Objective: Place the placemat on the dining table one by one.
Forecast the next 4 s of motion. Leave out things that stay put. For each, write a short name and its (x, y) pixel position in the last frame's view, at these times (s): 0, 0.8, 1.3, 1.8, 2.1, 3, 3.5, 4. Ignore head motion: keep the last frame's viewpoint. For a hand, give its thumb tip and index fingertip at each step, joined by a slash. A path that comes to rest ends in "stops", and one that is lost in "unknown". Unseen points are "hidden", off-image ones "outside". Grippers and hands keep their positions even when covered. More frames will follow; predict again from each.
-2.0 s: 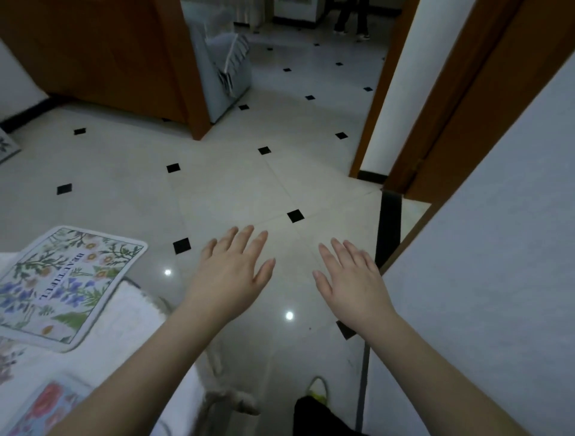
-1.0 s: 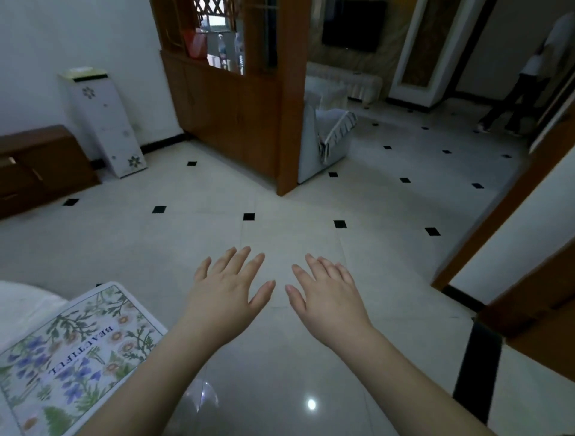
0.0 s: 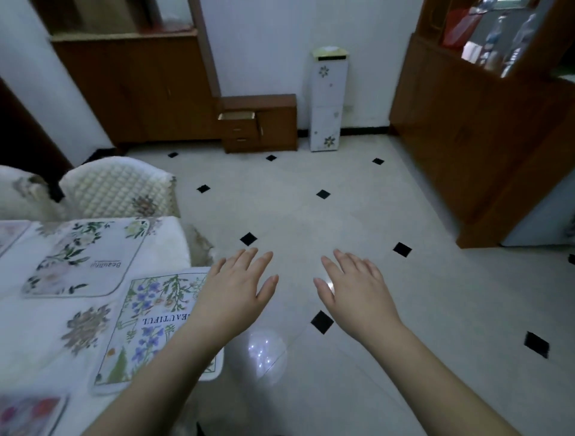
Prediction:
wildflower "BEAUTIFUL" placemat: (157, 324) (157, 324) (157, 324) (157, 324) (157, 324) (166, 313) (161, 312) (137, 274)
left hand: (275, 275)/(269, 250) (168, 255)/(162, 244) (141, 292)/(128, 297) (151, 325)/(136, 337) (157, 346)/(130, 348) (154, 345)/(115, 363) (131, 359)/(112, 365) (86, 312)/(62, 312)
right hand: (321, 285)/(331, 282) (192, 239)/(194, 225) (169, 264)/(175, 261) (156, 284)/(141, 276) (169, 295)/(148, 287) (174, 271)/(162, 260) (173, 268)/(160, 263) (174, 235)/(162, 219)

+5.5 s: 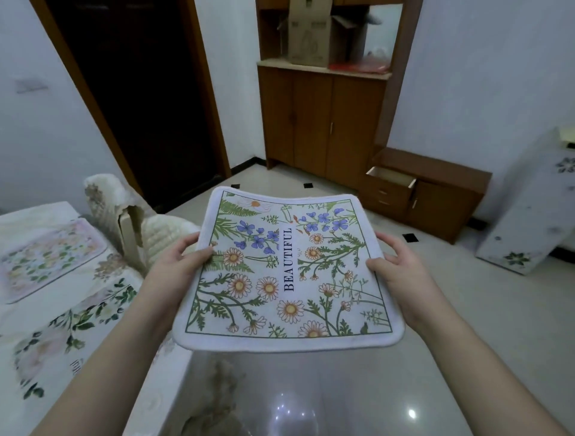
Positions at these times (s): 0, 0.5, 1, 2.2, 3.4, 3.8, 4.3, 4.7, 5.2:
wildflower "BEAUTIFUL" placemat: (289, 264) (270, 165) (296, 97) (214, 72) (138, 70) (106, 76) (79, 81) (53, 92) outside
left hand: (214, 250)/(214, 237) (211, 154)/(215, 147) (248, 84)/(253, 75) (176, 72)/(172, 63) (105, 74)/(95, 66) (73, 80)/(64, 71) (50, 85)/(39, 79) (26, 99)/(17, 92) outside
right hand: (367, 262)/(368, 233) (331, 163)/(329, 143) (344, 95)/(342, 79) (244, 67)/(239, 56) (159, 67)/(151, 60) (127, 73)/(120, 66) (97, 79)/(88, 72) (70, 90)/(58, 84) (12, 105)/outside

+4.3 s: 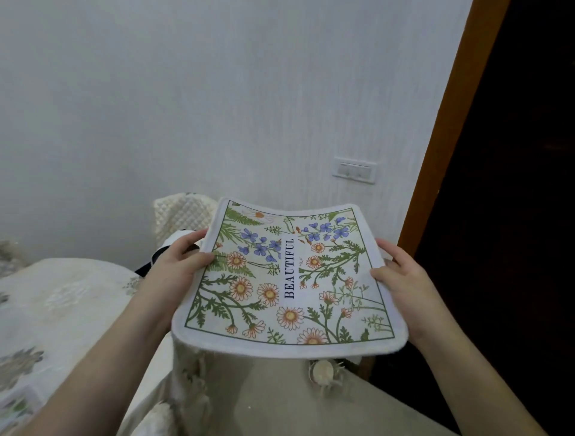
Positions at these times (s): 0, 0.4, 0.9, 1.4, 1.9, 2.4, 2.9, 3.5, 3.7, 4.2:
wildflower "BEAUTIFUL" placemat: (290, 272) (261, 242) (191, 220) (169, 223) (155, 238) (115, 269) (91, 295) (84, 307) (83, 309) (80, 303)
left hand: (215, 254)/(215, 230) (199, 240)/(199, 223) (136, 227)/(135, 213) (120, 235)/(114, 225) (109, 258)/(100, 255) (66, 294)/(60, 289) (36, 322)/(31, 322) (24, 339)/(15, 341) (31, 345)/(12, 348) (120, 300)/(106, 301)
right hand: (372, 270)/(370, 240) (321, 239)/(318, 217) (243, 214)/(239, 198) (208, 212)/(205, 199) (189, 223)/(182, 214) (152, 250)/(146, 245) (134, 273)/(130, 273) (129, 281)/(127, 281) (129, 279)/(127, 279) (128, 277)/(121, 284)

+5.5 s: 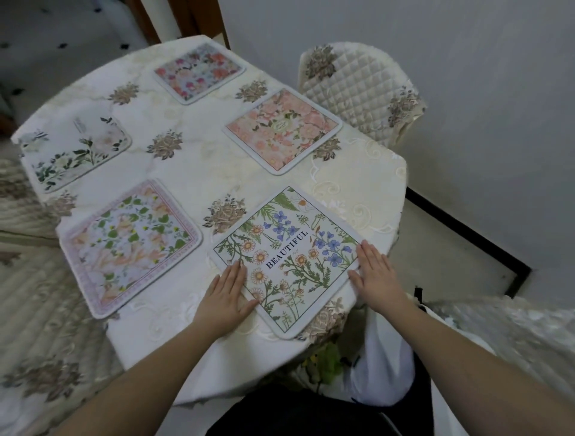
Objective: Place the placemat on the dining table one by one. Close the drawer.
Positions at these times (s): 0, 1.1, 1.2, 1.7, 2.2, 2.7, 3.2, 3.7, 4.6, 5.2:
left hand: (256, 296)/(241, 263) (242, 245)/(234, 225) (242, 245)/(234, 224) (242, 244)/(233, 222) (265, 253)/(265, 233) (238, 248)/(237, 224) (244, 255)/(242, 235) (221, 285)/(222, 258) outside outside
right hand: (349, 268)/(360, 244) (246, 232)/(244, 216) (248, 225)/(249, 207) (315, 208)/(330, 192) (277, 264)/(288, 244) (322, 272)/(344, 252) (297, 272)/(314, 257) (273, 284)/(285, 259) (34, 387)/(43, 343) outside

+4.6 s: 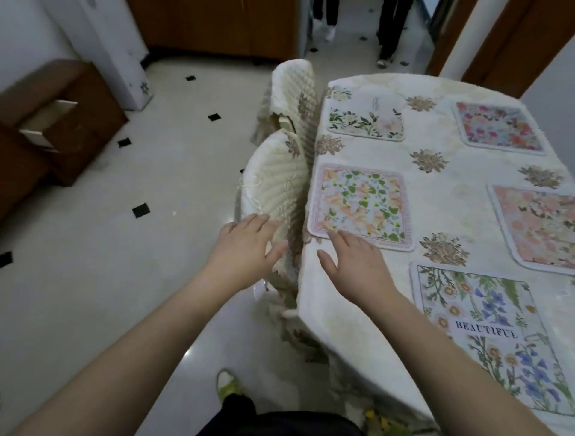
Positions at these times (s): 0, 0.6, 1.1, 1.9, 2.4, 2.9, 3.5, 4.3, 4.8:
left hand: (287, 240)/(278, 220) (49, 173)/(52, 163) outside outside outside outside outside outside (6, 69)/(6, 79)
right hand: (320, 249)/(329, 227) (109, 174)/(123, 153) (48, 134)/(71, 127) outside/(5, 67) outside (15, 27)/(23, 27) (1, 27)/(7, 29) outside (19, 63)/(23, 69)

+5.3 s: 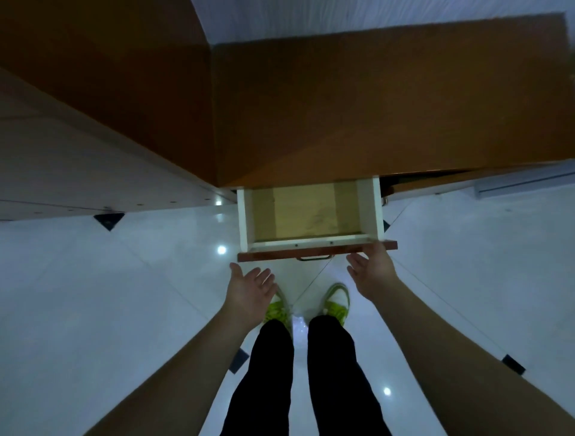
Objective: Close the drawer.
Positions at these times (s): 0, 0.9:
wooden drawer: (311, 220) (311, 194)
left hand: (237, 260)/(263, 268) (242, 178)/(271, 184)
right hand: (368, 237)/(356, 245) (373, 172)/(347, 181)

